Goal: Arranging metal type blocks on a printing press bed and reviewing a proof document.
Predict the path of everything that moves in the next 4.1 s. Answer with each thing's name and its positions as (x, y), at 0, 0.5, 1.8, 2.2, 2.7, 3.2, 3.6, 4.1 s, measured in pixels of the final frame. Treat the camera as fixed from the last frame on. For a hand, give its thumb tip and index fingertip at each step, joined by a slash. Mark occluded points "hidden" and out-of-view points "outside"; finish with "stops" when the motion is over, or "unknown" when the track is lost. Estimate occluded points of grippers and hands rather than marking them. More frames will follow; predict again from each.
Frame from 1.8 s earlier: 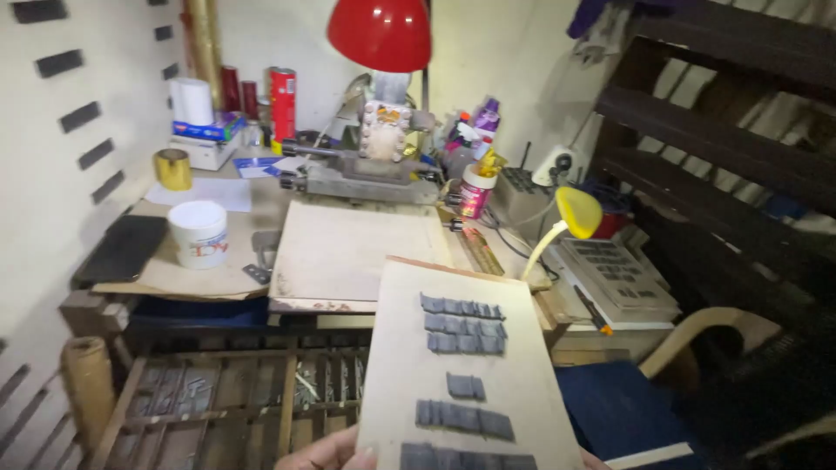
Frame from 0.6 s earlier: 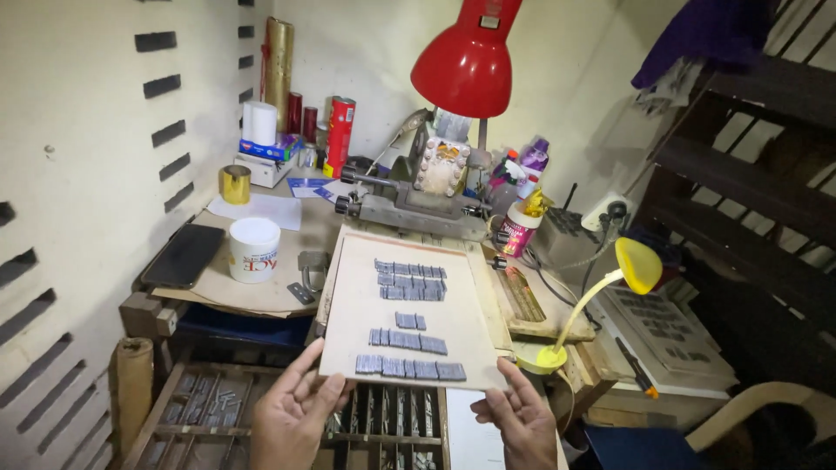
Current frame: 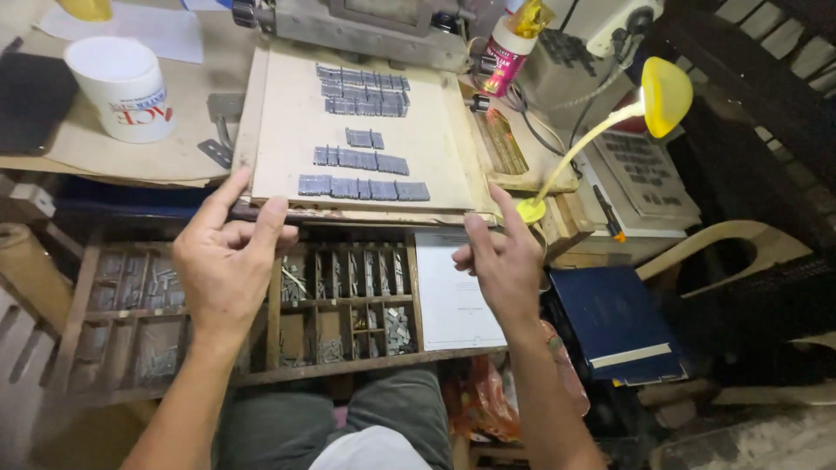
medium row of metal type: (361, 161) (363, 161) (363, 161) (363, 161) (363, 161) (363, 161) (365, 160) (364, 136)
left hand: (278, 201)/(246, 171) (243, 326)/(217, 307) (71, 334)/(52, 327) (291, 131)/(303, 145) (344, 103)/(334, 157) (330, 91)/(339, 118) (326, 137)/(322, 171) (333, 105)/(320, 150)
right hand: (467, 223)/(487, 194) (596, 437)/(580, 406) (553, 285)/(555, 283) (449, 172)/(441, 157) (387, 149)/(376, 137) (403, 142)/(391, 133) (406, 169)/(396, 157) (406, 144)/(399, 137)

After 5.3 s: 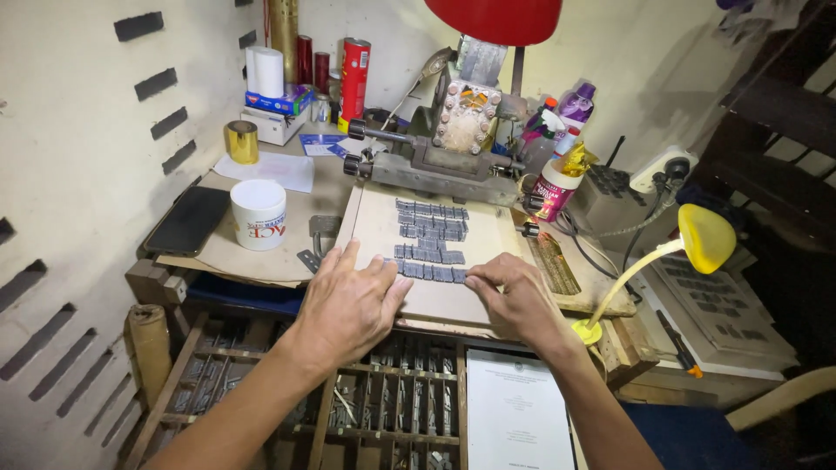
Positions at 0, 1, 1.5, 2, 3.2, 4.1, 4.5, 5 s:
stack of printed proof pages: (517, 418) (517, 418) (517, 418) (517, 418) (526, 416) (533, 421) (534, 421) (519, 439)
left hand: (409, 281)/(394, 271) (178, 426)/(157, 405) (158, 420)/(146, 426) (150, 420)/(143, 452) (407, 453)/(422, 438) outside outside outside
right hand: (472, 279)/(464, 282) (553, 408)/(545, 413) (513, 437)/(507, 433) (522, 445)/(521, 438) (550, 458)/(572, 446) outside outside outside

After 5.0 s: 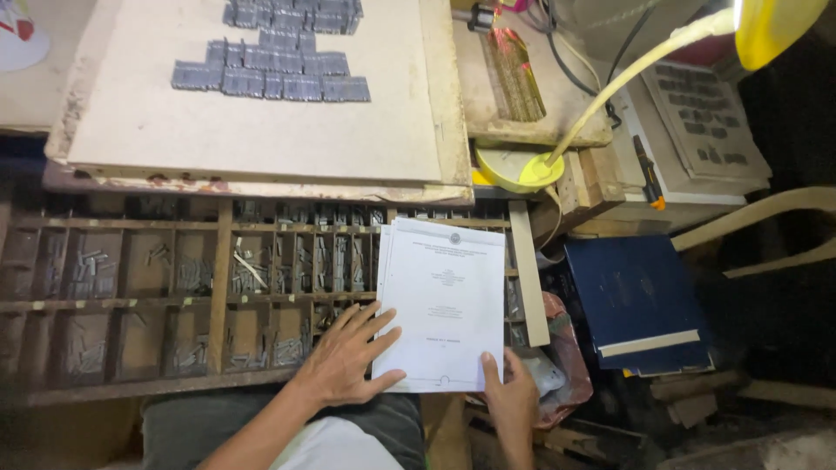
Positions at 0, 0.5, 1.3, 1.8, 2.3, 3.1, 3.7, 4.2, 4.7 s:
left hand: (401, 377)/(400, 331) (394, 366)/(398, 333) (388, 356)/(390, 315) (391, 362)/(365, 295) (389, 371)/(390, 335) stops
right hand: (489, 356)/(494, 357) (493, 354)/(502, 340) (477, 396)/(458, 386) (474, 402)/(455, 395) (486, 397)/(465, 389) (491, 335)/(488, 339) (492, 338)/(495, 329) stops

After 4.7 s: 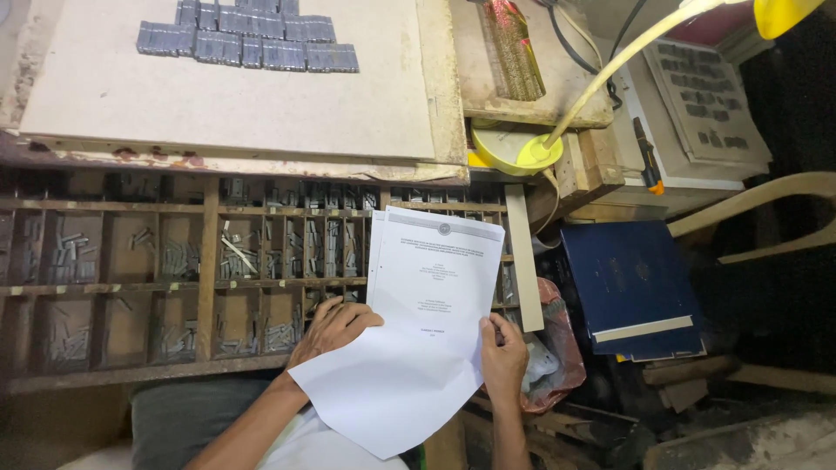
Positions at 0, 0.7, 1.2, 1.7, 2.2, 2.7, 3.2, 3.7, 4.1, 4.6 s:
right hand: (486, 323)/(488, 315) (485, 323)/(487, 316) (486, 323)/(486, 315) (485, 323)/(486, 316) (486, 323)/(486, 315) (486, 323)/(486, 315) (485, 323)/(486, 315) (485, 323)/(485, 316) (487, 326)/(498, 310) (454, 406)/(470, 369)

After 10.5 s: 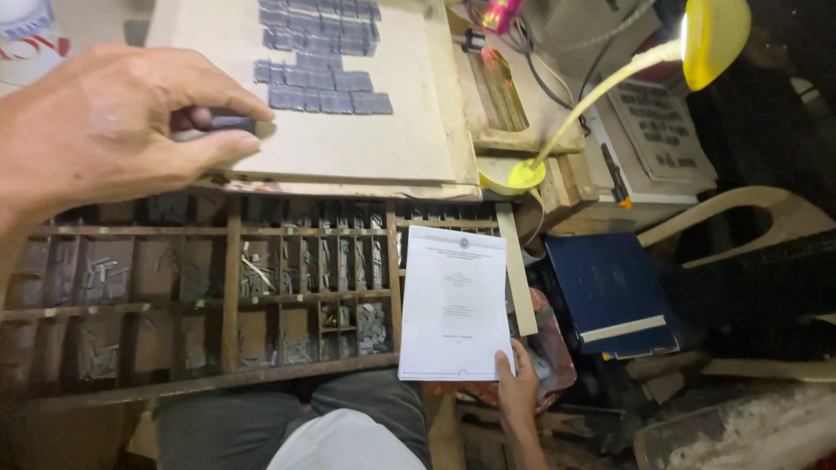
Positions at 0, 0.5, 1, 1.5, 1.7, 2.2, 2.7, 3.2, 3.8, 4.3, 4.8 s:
left hand: (250, 145)/(264, 126) (260, 158)/(255, 150) (408, 368)/(412, 350) (410, 386)/(411, 348) (410, 386)/(411, 349) (410, 386)/(411, 349) (414, 377)/(411, 351) (410, 365)/(409, 351) (403, 358)/(402, 328) (402, 358)/(403, 338) (399, 357)/(400, 329)
right hand: (502, 354)/(508, 341) (499, 358)/(496, 362) (501, 360)/(496, 362) (502, 361)/(501, 358) (502, 362)/(503, 357) (498, 359)/(501, 349) (496, 335)/(503, 328) (492, 351)/(489, 341) (439, 396)/(444, 377) (468, 347)/(465, 347) (439, 309)/(438, 291)

